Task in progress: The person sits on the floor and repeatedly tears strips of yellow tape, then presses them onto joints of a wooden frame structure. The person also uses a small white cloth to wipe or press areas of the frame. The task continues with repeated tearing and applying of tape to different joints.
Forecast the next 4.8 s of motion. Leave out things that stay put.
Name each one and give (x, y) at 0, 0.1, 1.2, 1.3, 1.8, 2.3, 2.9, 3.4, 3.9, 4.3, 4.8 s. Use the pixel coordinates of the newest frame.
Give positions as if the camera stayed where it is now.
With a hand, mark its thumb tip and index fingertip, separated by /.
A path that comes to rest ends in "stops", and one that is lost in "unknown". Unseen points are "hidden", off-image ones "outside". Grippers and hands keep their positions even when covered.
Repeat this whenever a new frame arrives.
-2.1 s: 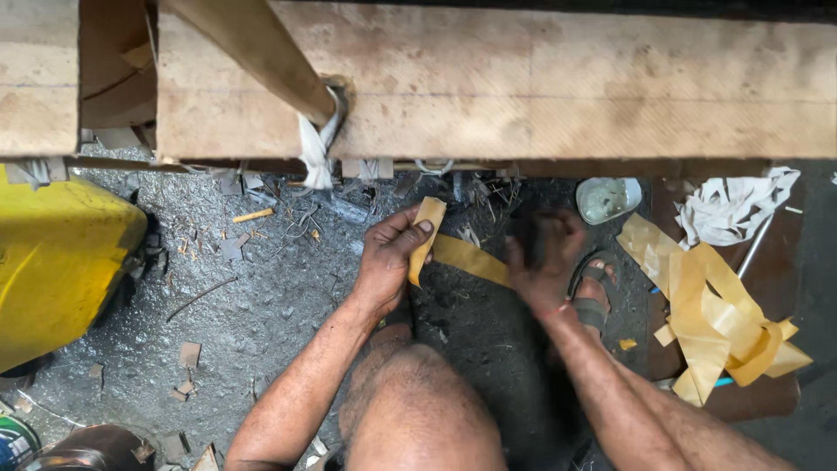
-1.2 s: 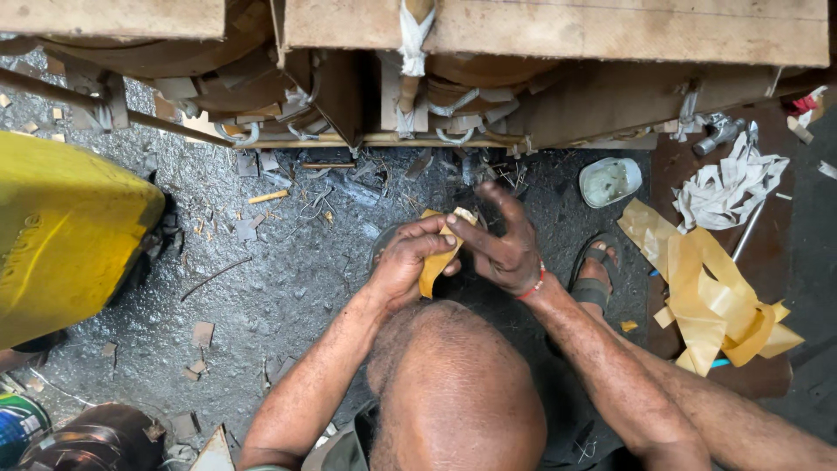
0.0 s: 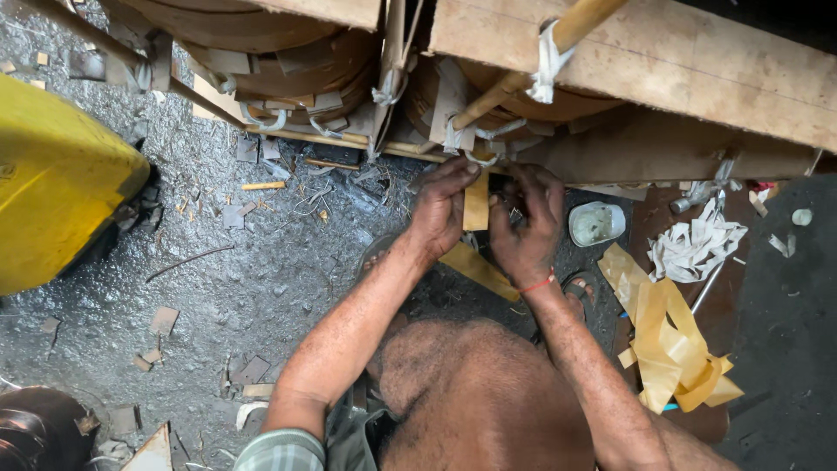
short yellow tape strip: (476, 200) (480, 196) (471, 198) (463, 198) (452, 185) (466, 175) (478, 154) (477, 153) (471, 158) (457, 176) (478, 150)
left hand: (469, 172)/(478, 163) (470, 164)/(482, 155) (482, 176)/(492, 154) (476, 178)/(480, 155) (461, 163)/(472, 156) (476, 156)/(483, 153) (480, 161)/(484, 151) (480, 159)/(482, 150) (473, 162)/(478, 157) (470, 180)/(477, 181) (467, 161)/(471, 146)
right hand: (501, 201)/(513, 167) (509, 191)/(513, 154) (480, 170)/(488, 157) (482, 164)/(486, 153) (482, 163)/(483, 157) (483, 189)/(477, 166) (483, 161)/(485, 145) (482, 159)/(480, 146) (480, 160)/(474, 148) (471, 189)/(468, 157) (484, 154)/(479, 150)

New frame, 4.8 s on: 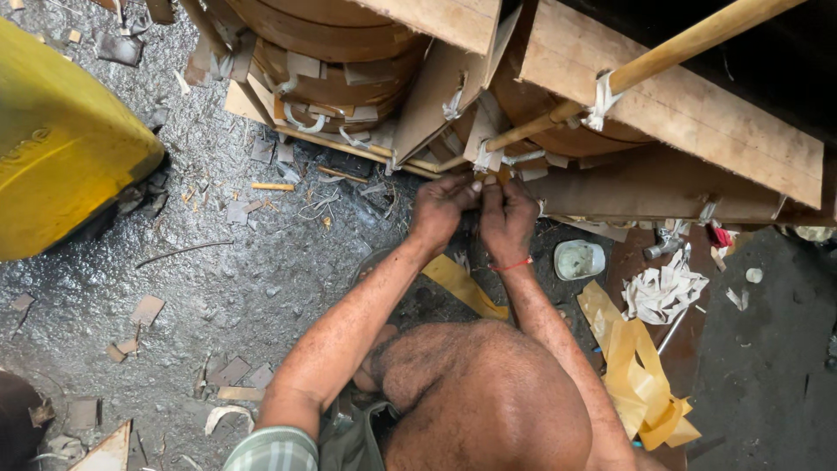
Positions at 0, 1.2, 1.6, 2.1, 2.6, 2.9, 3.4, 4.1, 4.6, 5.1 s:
short yellow tape strip: (487, 179) (477, 190) (462, 204) (466, 207) (466, 186) (482, 183) (468, 186) (467, 190) (462, 208) (475, 188)
left hand: (475, 188)/(479, 175) (473, 182)/(475, 185) (471, 183)/(468, 192) (465, 210)/(456, 219) (459, 194)/(461, 181) (460, 189)/(463, 187) (464, 198)/(463, 182) (465, 186)/(454, 196) (462, 188)/(452, 206) (463, 196)/(469, 186)
right hand: (494, 183)/(489, 179) (467, 232)/(475, 227) (470, 221)/(473, 217) (476, 211)/(484, 188) (475, 184)/(465, 197) (508, 215)/(506, 213) (458, 235)/(469, 221) (479, 215)/(486, 191) (466, 219)/(475, 206) (494, 189)/(500, 181)

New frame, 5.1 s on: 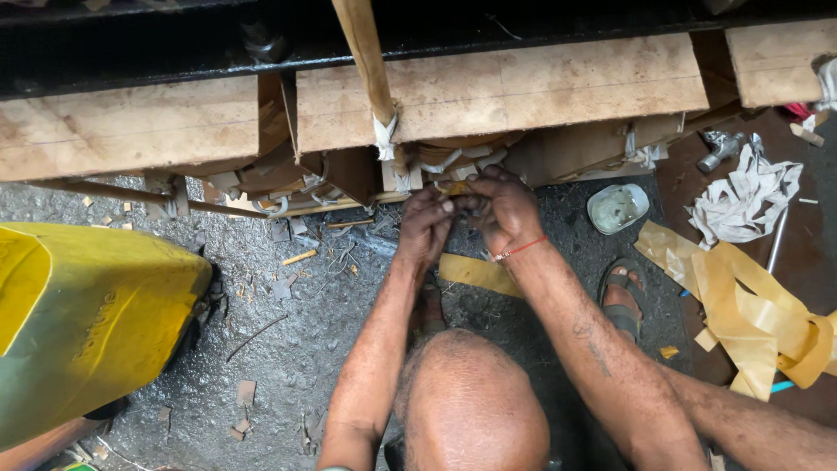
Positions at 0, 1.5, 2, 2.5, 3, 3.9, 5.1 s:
left hand: (448, 201)/(449, 189) (446, 198)/(438, 185) (447, 196)/(436, 186) (444, 203)/(433, 194) (450, 192)/(448, 191) (438, 189)/(446, 182) (443, 190)/(447, 182)
right hand: (474, 181)/(478, 170) (466, 253)/(480, 236) (482, 276)/(491, 269) (600, 240)/(623, 220) (599, 230)/(606, 220) (481, 232)/(474, 196) (472, 204)/(459, 192)

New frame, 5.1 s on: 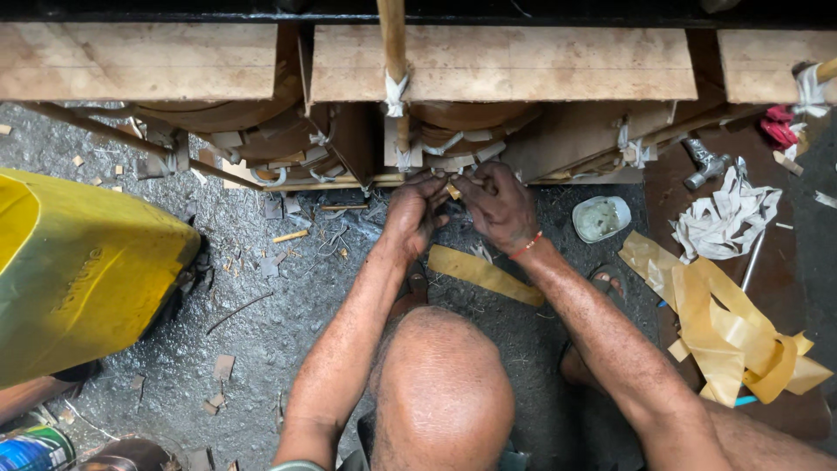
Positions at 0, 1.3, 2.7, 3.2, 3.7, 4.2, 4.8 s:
short yellow tape strip: (452, 190) (444, 174) (454, 178) (444, 176) (446, 176) (435, 180) (432, 176)
left hand: (440, 180)/(444, 174) (465, 196)/(452, 169) (451, 173)/(458, 172) (440, 179)/(448, 174) (455, 182)/(453, 174) (439, 186)/(439, 184) (430, 180)/(435, 186)
right hand: (466, 196)/(456, 181) (467, 236)/(481, 228) (482, 237)/(490, 209) (471, 208)/(456, 183) (514, 255)/(505, 235) (550, 315)/(562, 292) (518, 306)/(524, 295)

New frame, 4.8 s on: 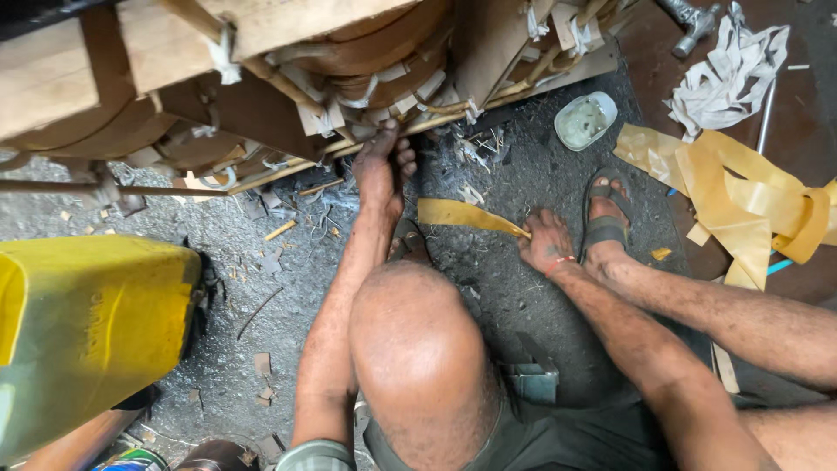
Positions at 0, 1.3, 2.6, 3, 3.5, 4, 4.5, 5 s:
long yellow tape strip: (471, 216) (378, 375) (425, 379) (473, 338) (499, 295) (482, 307) (505, 228) (518, 197)
short yellow tape piece: hidden hidden hidden hidden hidden hidden (461, 292) (412, 159)
left hand: (388, 131)/(395, 136) (439, 294)/(451, 305) (432, 299)/(439, 303) (468, 284)/(474, 289) (464, 279)/(470, 284) (460, 280)/(471, 275) (440, 247)/(455, 254) (451, 185)/(417, 159)
right hand: (518, 233)/(522, 221) (490, 285)/(459, 200) (493, 262)/(459, 202) (519, 246)/(502, 183) (533, 231)/(516, 171) (533, 212)/(525, 176) (533, 178)/(533, 145) (549, 150)/(560, 98)

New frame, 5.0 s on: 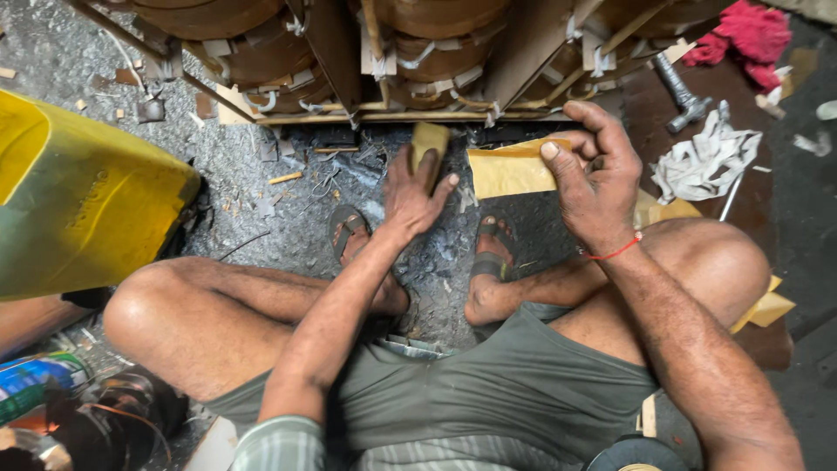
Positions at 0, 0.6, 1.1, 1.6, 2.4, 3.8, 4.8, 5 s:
long yellow tape strip: (521, 170) (560, 270) (600, 278) (586, 286) (604, 283) (588, 272) (574, 280) (558, 283)
short yellow tape piece: (428, 148) (415, 160) stops
left hand: (458, 176)/(434, 146) (527, 254)/(533, 242) (560, 264)/(570, 253) (531, 272)/(555, 274) (545, 269)/(561, 270) (582, 264)/(548, 223) (589, 301)/(598, 281) (561, 301)/(564, 279)
right hand: (551, 154)/(570, 114) (610, 258)/(631, 222) (631, 294)/(692, 235) (652, 303)/(654, 299) (652, 291)/(663, 283) (636, 267)/(712, 221) (611, 262)/(666, 210) (593, 288)/(635, 241)

